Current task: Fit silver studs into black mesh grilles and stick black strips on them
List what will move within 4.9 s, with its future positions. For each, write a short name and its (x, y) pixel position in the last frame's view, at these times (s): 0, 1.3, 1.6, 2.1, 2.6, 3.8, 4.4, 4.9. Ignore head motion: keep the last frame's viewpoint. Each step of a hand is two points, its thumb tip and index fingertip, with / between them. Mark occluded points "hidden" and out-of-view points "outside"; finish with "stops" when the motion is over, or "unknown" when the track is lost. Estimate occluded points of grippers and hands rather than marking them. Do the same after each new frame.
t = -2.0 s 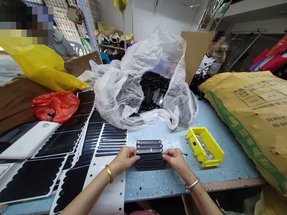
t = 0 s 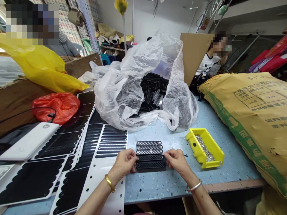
left hand: (139, 156)/(136, 159) (133, 162)/(135, 164) (140, 165)/(141, 167) (139, 164)/(137, 167) (141, 162)/(136, 166) stops
right hand: (163, 153)/(163, 158) (166, 157)/(164, 159) (163, 164)/(158, 163) (166, 163)/(165, 165) (160, 158)/(162, 163) (162, 161)/(165, 164) stops

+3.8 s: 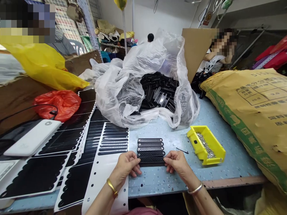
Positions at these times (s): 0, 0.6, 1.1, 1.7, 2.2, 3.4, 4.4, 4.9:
right hand: (163, 158)/(166, 161) (162, 158)/(166, 161) (162, 158)/(166, 161) (162, 158)/(165, 161) (161, 157)/(165, 160) (161, 157)/(165, 160) (164, 153)/(165, 157) (166, 153)/(163, 154)

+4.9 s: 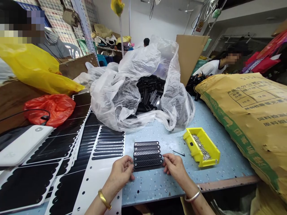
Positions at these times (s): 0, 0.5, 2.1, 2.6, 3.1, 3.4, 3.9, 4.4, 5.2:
white backing sheet of black strips: (104, 168) (104, 168) (112, 191) (109, 214) (106, 209) (114, 202) (115, 194) (115, 194) (117, 196)
left hand: (136, 164)/(133, 163) (131, 155)/(137, 150) unknown
right hand: (162, 156)/(161, 157) (163, 151)/(157, 150) (124, 198)/(126, 187) outside/(130, 205) (135, 190)/(132, 189) (106, 200)/(109, 196) (103, 198)/(111, 194) (114, 193)/(106, 192) (105, 205)/(101, 206)

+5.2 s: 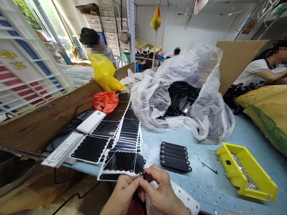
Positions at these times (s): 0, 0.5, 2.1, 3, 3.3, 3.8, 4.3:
white backing sheet of black strips: (148, 178) (147, 177) (152, 166) stops
black adhesive strip: (144, 173) (139, 167) (181, 163) (176, 163) stops
right hand: (142, 179)/(139, 179) (147, 180)/(143, 186) (197, 167)/(197, 166) (191, 166)/(190, 165) (189, 166)/(189, 165) stops

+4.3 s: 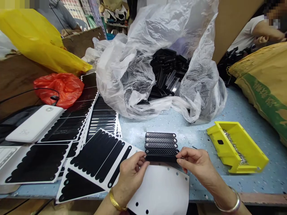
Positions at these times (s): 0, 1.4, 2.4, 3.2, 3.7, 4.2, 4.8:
left hand: (146, 161)/(148, 156) (147, 156)/(146, 159) (149, 155)/(147, 157) (167, 180)/(178, 168) (162, 172)/(177, 165) (164, 174)/(178, 168) (168, 180)/(178, 171)
right hand: (177, 160)/(177, 160) (176, 159)/(177, 159) (179, 157)/(175, 160) (179, 158)/(175, 159) (184, 152)/(181, 153) (175, 155)/(177, 160) (177, 153)/(177, 161)

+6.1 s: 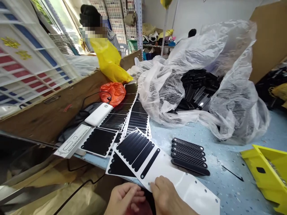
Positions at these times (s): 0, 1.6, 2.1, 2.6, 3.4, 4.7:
black adhesive strip: hidden (200, 163) (190, 156) stops
right hand: (156, 192)/(151, 191) (220, 169)/(217, 162) (206, 161)/(203, 157) (204, 161)/(201, 157) (209, 162)/(207, 158) (205, 162)/(203, 159)

